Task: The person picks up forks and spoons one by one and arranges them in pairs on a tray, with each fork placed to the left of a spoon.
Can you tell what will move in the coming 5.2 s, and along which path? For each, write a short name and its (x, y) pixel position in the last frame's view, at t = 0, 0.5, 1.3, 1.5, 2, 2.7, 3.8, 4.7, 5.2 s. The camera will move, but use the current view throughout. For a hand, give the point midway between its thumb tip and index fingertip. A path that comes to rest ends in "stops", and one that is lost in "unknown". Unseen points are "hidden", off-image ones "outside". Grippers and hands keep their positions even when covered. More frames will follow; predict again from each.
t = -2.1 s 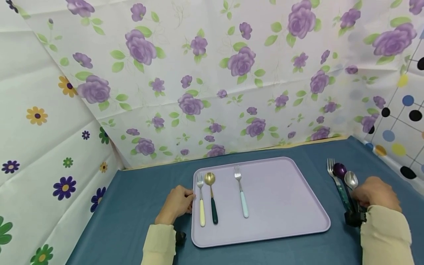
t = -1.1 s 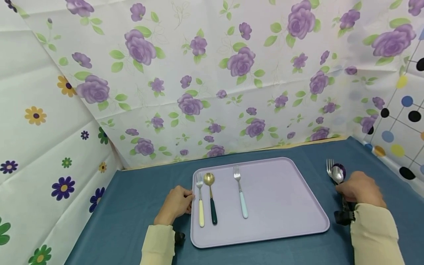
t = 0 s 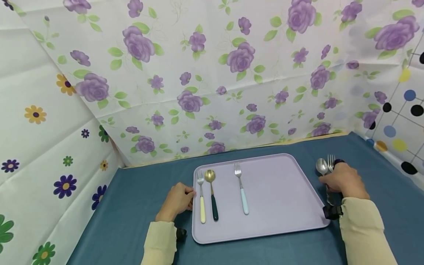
ornate silver spoon: (326, 183) (323, 181) (312, 180) (310, 179) (304, 179) (295, 179) (284, 182) (276, 184) (270, 185)
right hand: (321, 178) (316, 180) (307, 177) (305, 176) (299, 176) (290, 180) (281, 182) (271, 183) (267, 185)

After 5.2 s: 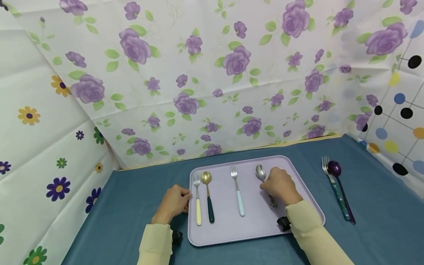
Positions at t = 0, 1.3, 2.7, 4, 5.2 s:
ornate silver spoon: (266, 186) (255, 189) (248, 189) stops
right hand: (262, 186) (252, 188) (245, 188) (244, 188) (257, 189)

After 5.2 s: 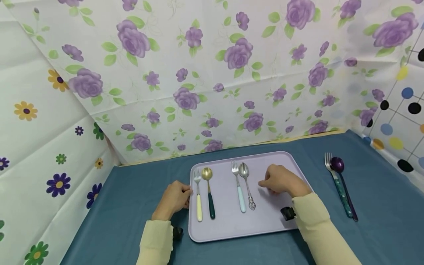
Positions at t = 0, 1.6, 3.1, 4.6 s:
right hand: (258, 185) (295, 177) (335, 179) (329, 179)

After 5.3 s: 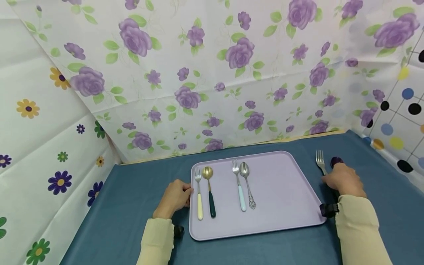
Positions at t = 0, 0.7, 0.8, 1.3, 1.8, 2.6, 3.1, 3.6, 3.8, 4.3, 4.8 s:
large green-handled fork: (329, 180) (323, 177) (322, 176) (318, 176) (311, 174) (306, 173) (305, 173) (302, 171) (300, 171) (294, 173) (289, 175)
right hand: (325, 176) (319, 174) (317, 174) (310, 177) (305, 176) (301, 175) (299, 175) (296, 173) (295, 174) (288, 175) (283, 177)

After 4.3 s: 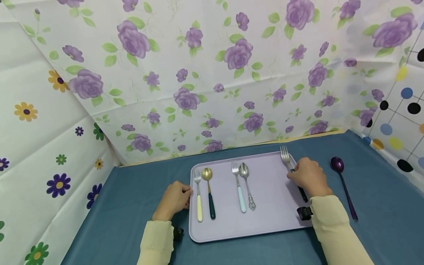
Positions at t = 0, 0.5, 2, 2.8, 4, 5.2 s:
large green-handled fork: (294, 174) (289, 176) (275, 180) stops
right hand: (288, 176) (283, 178) (272, 184) (271, 186) (272, 186) (325, 177)

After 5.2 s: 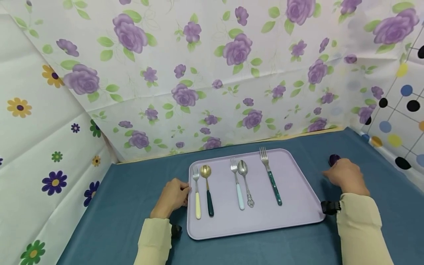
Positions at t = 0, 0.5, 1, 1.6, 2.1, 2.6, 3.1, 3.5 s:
long purple spoon: (344, 185) (345, 184) (345, 185) (341, 184) (336, 182) (323, 181) (312, 179) (305, 178)
right hand: (324, 175) (339, 179) (339, 182) (336, 179) (332, 176) (319, 173) (306, 174) (298, 176)

